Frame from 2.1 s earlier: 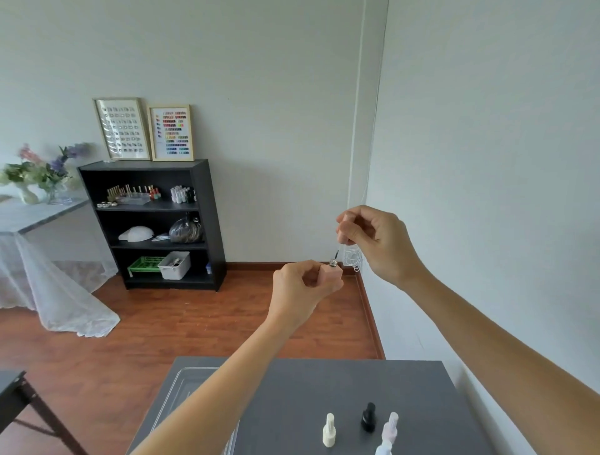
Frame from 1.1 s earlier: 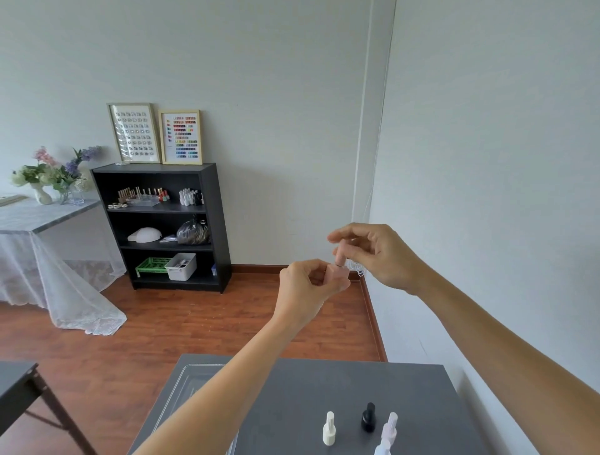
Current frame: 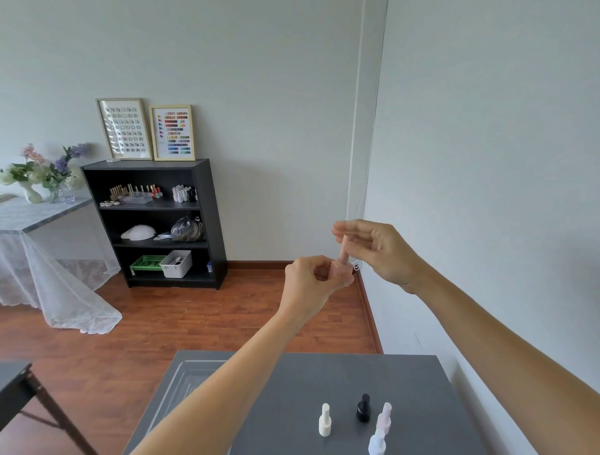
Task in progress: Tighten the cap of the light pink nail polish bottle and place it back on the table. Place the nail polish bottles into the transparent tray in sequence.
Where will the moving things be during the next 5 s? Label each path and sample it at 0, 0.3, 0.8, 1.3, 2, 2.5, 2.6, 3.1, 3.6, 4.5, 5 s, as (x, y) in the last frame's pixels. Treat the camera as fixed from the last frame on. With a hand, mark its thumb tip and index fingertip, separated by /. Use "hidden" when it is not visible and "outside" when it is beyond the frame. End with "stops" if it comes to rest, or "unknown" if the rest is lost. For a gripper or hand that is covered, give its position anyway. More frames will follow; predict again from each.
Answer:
square peach-pink nail polish bottle: (340, 271) (347, 275) (354, 277) (365, 286) (373, 359) (364, 373) (357, 370) (269, 353) (227, 363) (236, 370) (236, 370)
peach-pink nail polish brush cap: (344, 250) (352, 255) (358, 258) (369, 265) (377, 344) (370, 358) (363, 354) (276, 339) (232, 352) (233, 358) (233, 361)
cream nail polish bottle: (324, 421) (324, 421) (324, 421) (324, 421) (324, 421) (328, 414) (322, 403) (236, 360) (210, 365) (218, 368) (222, 370)
left hand: (354, 276)/(344, 274) (359, 281)/(349, 279) (366, 283)/(357, 279) (374, 291)/(367, 292) (342, 402)/(338, 370) (313, 402)/(321, 402) (307, 391)/(315, 392) (228, 354)/(229, 351) (203, 360)/(208, 360) (247, 346)/(242, 329) (352, 385)/(355, 365)
right hand: (340, 246)/(334, 231) (337, 250)/(353, 246) (349, 254)/(356, 244) (365, 263)/(364, 257) (375, 338)/(376, 339) (368, 361)/(368, 357) (358, 357)/(358, 353) (275, 342)/(276, 337) (234, 352)/(232, 352) (270, 348)/(272, 340) (404, 388)/(386, 379)

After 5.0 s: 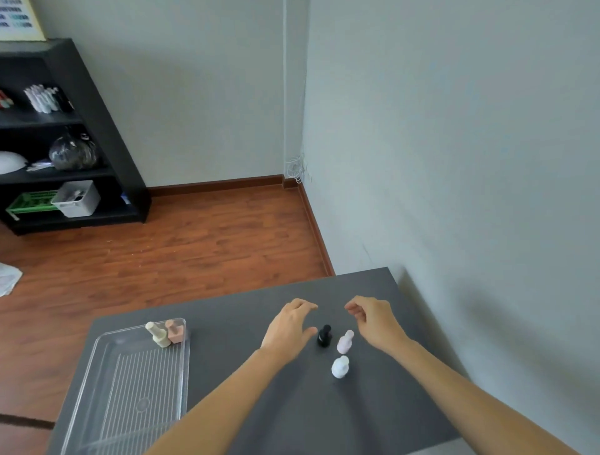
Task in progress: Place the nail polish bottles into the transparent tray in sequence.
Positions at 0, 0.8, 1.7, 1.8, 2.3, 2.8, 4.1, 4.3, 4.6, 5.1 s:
black nail polish bottle: (324, 337) (323, 337) (155, 345) (133, 351) (120, 347) (132, 342) (126, 347) (126, 347) (126, 347) hidden
pale lilac-pink nail polish bottle: (345, 342) (345, 343) (188, 333) (163, 339) (134, 339) (140, 338) stops
white nail polish bottle: (340, 367) (340, 367) (340, 367) hidden hidden hidden (341, 366) (341, 369) (275, 360) (114, 352)
left hand: (314, 325)/(316, 302) (320, 332)/(323, 329) (143, 342)/(147, 335) (121, 347)/(124, 339) (108, 344)/(111, 337) (121, 339)/(125, 332) (132, 454)/(119, 436) stops
right hand: (367, 316)/(349, 309) (358, 339)/(350, 339) (192, 322)/(186, 323) (167, 329)/(162, 330) (134, 330)/(131, 331) (142, 330)/(139, 330) (341, 382)/(330, 368) (346, 368)/(334, 369) (274, 356)/(270, 356) (102, 350)/(100, 344)

